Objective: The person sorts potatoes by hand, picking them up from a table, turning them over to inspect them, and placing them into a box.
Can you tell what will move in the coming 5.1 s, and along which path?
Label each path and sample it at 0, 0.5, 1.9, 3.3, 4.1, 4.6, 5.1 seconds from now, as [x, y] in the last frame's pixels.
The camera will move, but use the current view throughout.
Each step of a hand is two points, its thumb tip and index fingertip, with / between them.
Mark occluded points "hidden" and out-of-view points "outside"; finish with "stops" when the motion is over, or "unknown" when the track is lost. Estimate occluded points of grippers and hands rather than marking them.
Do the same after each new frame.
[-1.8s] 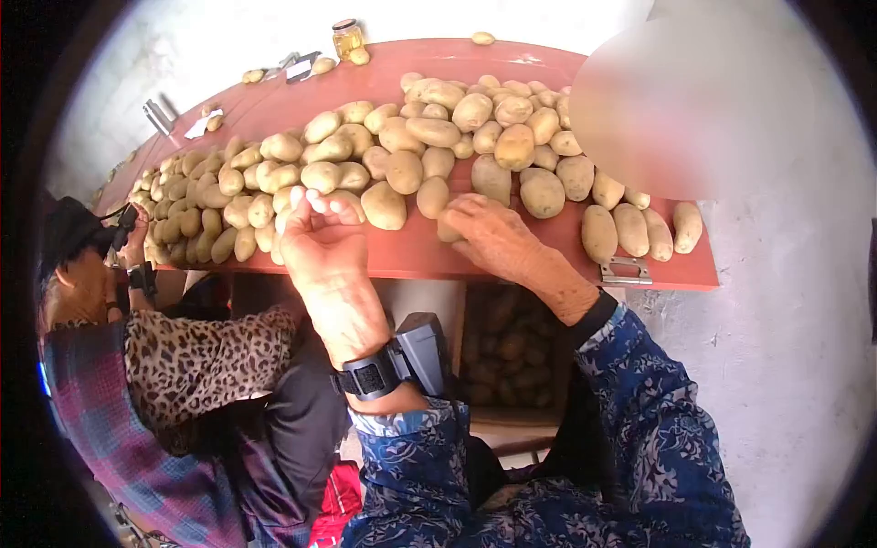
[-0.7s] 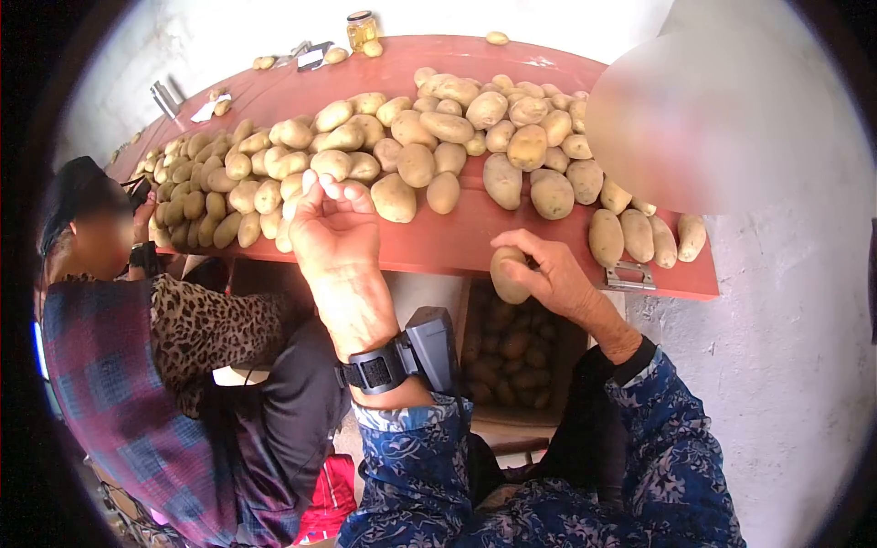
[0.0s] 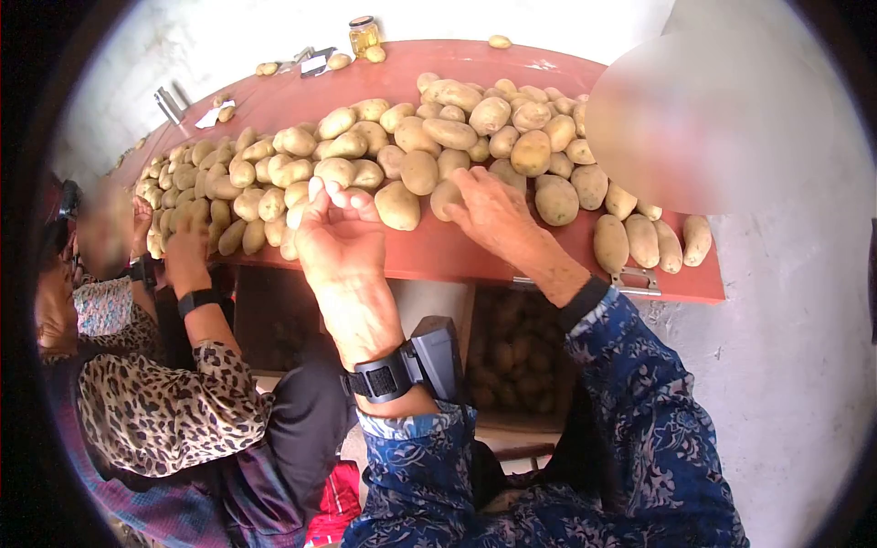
small oval potato: [445, 200] [463, 228] hidden hidden hidden hidden hidden
plump yellow potato: [397, 207] [397, 207] [397, 207] [397, 207] [391, 206] [431, 232] [492, 354]
left hand: [314, 188]/[316, 179] [303, 203]/[300, 191] [297, 202]/[293, 189] [356, 210]/[333, 197] [332, 208]/[316, 198] [288, 228]/[290, 223] [297, 215]/[296, 207]
right hand: [451, 208]/[459, 178] [463, 241]/[462, 208] [427, 190]/[401, 168] [455, 251]/[452, 242] [398, 230]/[387, 197] [439, 250]/[425, 221] [512, 369]/[481, 345]

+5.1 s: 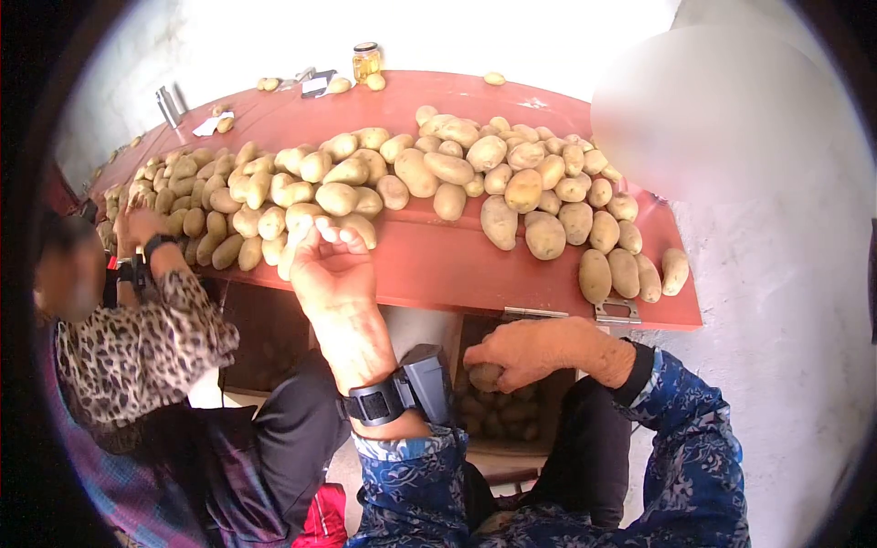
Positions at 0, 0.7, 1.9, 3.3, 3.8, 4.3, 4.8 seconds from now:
long yellow potato: [448, 167] [442, 165] [483, 347] hidden hidden hidden hidden
large oval potato: [415, 173] [415, 173] [415, 173] [414, 169] [414, 170] [421, 186] [438, 186]
small tan potato: [449, 201] [449, 201] [449, 201] [449, 201] [449, 201] [464, 225] [467, 224]
left hand: [309, 224]/[308, 216] [312, 218]/[312, 212] [313, 216]/[310, 206] [324, 201]/[323, 192] [321, 217]/[315, 218] [303, 227]/[302, 218] [300, 228]/[301, 220]
right hand: [506, 386]/[476, 365] [451, 182]/[447, 161] [492, 364]/[491, 342] [421, 191]/[424, 158] [421, 189]/[414, 173] [429, 205]/[424, 184] [450, 184]/[449, 168]

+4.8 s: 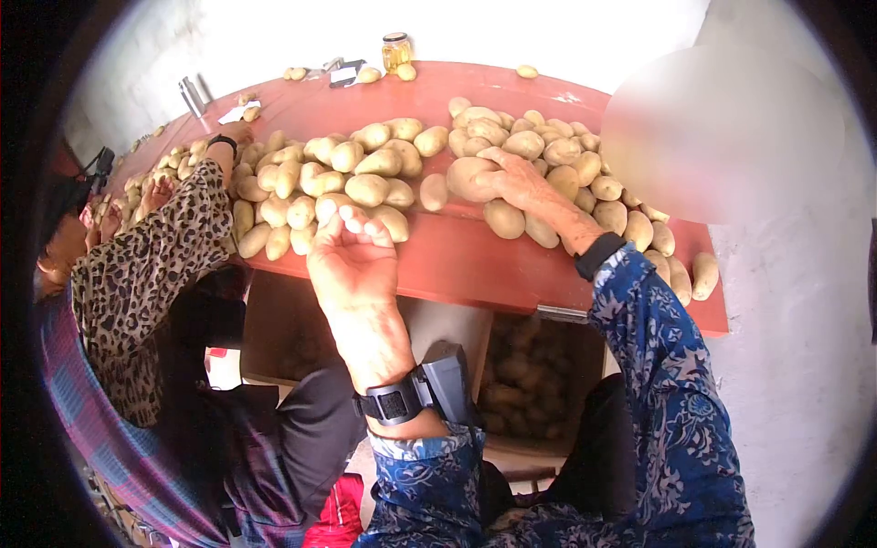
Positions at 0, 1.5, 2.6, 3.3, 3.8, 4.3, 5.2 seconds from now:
large oval potato: [473, 178] [567, 377] hidden hidden hidden hidden hidden
small pinkish potato: [433, 192] [433, 192] [433, 192] [441, 185] [466, 189] hidden hidden
left hand: [330, 214]/[330, 205] [328, 203]/[335, 198] [321, 197]/[325, 194] [320, 206]/[321, 196] [320, 200]/[323, 189] [413, 222]/[415, 220] [539, 435]/[547, 429]
right hand: [487, 176]/[485, 160] [578, 388]/[564, 361] [487, 285]/[479, 265] [462, 231]/[441, 209] [476, 234]/[464, 191] [549, 431]/[554, 403] [541, 524]/[542, 505]

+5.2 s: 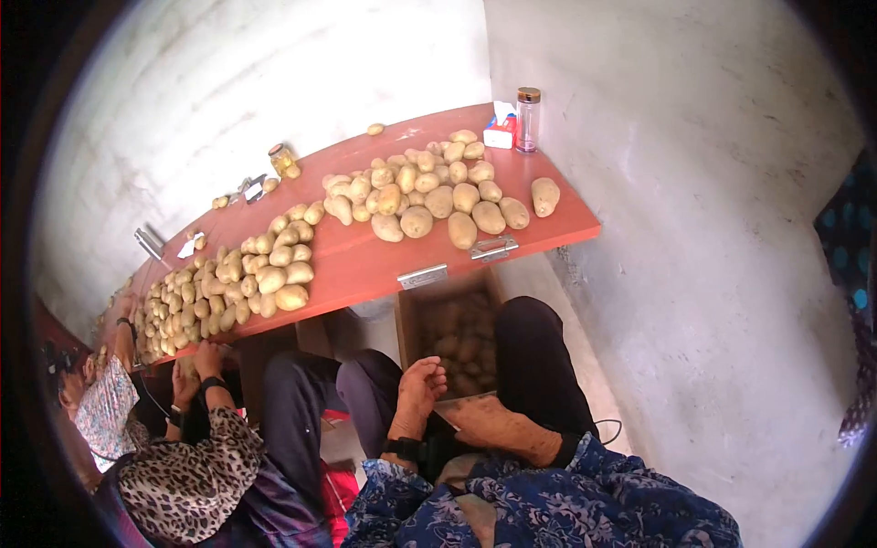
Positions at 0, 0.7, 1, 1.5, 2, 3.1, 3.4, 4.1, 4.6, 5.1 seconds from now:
oblong tan potato: [489, 218] [489, 218] [489, 218] [489, 218] [489, 218] [489, 218] [489, 218] [489, 218] [486, 217] [470, 220]
left hand: [432, 364]/[438, 358] [443, 354]/[448, 351] [433, 347]/[437, 344] [419, 273]/[424, 275] [479, 234]/[466, 208] [473, 344]/[469, 340] [479, 348]/[474, 342] [486, 351]/[481, 343] [490, 349]/[484, 342] [482, 347]/[477, 342]
right hand: [459, 431]/[451, 413] [433, 385]/[426, 365] [431, 388]/[414, 379] [444, 236]/[435, 238] [498, 176]/[489, 179] [472, 182]/[466, 185] [464, 179]/[458, 183] [461, 183]/[461, 186] [488, 206]/[489, 204] [469, 228]/[462, 209]

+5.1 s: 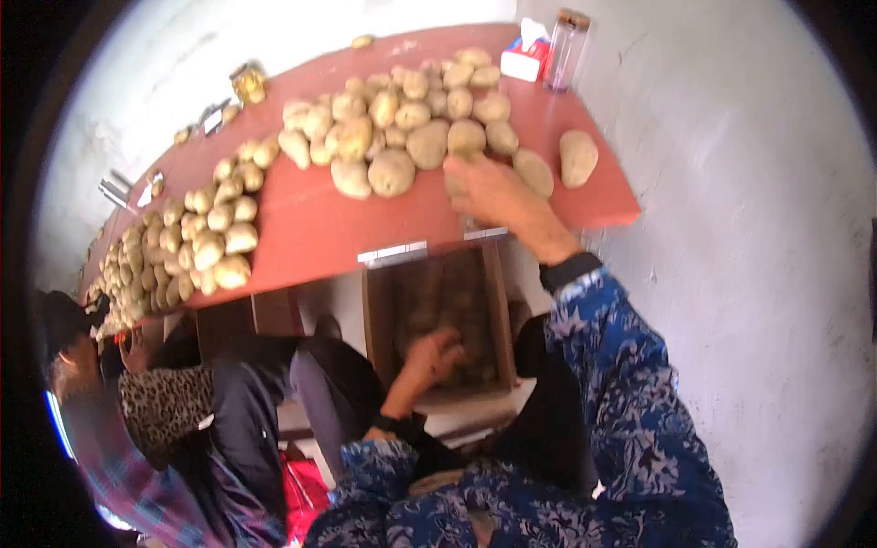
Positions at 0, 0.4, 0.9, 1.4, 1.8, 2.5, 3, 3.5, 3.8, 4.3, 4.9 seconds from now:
oblong tan potato: [466, 181] [461, 274] hidden hidden hidden hidden hidden hidden hidden hidden hidden
oblong pale potato: [533, 173] [533, 173] [533, 173] [533, 173] [524, 182] [490, 276] hidden hidden hidden hidden hidden
large long pale potato: [578, 158] [578, 158] [578, 158] [578, 158] [578, 158] [578, 158] [580, 160] [566, 158] [531, 170] [505, 177] [487, 186]
left hand: [462, 351]/[457, 338] [407, 328]/[409, 320] [464, 363]/[459, 353] [483, 397]/[479, 393] [483, 398]/[479, 390] [485, 400]/[481, 391] [485, 398]/[479, 392] stops
right hand: [462, 198]/[455, 167] [456, 260]/[437, 234] [522, 141]/[521, 124] [547, 161]/[550, 147] [523, 180]/[524, 167] [486, 273]/[470, 238] [590, 142]/[598, 124] [568, 163]/[582, 134] [539, 171]/[539, 139] [513, 191]/[513, 150] [485, 202]/[491, 152]

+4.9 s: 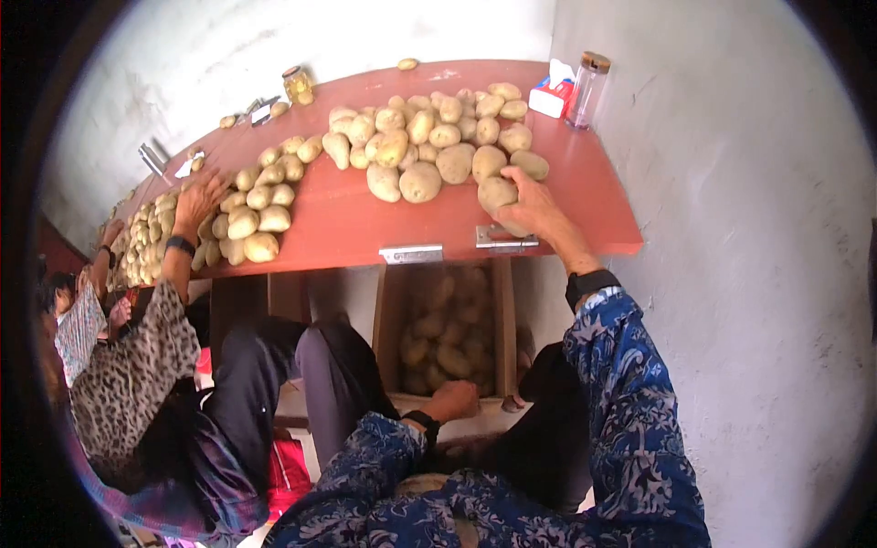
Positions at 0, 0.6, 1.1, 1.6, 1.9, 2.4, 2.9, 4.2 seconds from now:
large long pale potato: [503, 204] [462, 325] hidden hidden hidden hidden hidden hidden
left hand: [475, 405]/[468, 402] [474, 406]/[473, 400] [478, 402]/[474, 399] [474, 404]/[470, 401] [474, 403]/[470, 404] [479, 417]/[480, 406] [474, 445]/[477, 432] [481, 439]/[483, 423]
right hand: [499, 215]/[509, 173] [464, 285]/[448, 257] [404, 353]/[394, 331] [422, 314]/[417, 296] [381, 338]/[372, 315] [381, 397]/[381, 375] [370, 430]/[366, 414] [361, 451]/[357, 442]

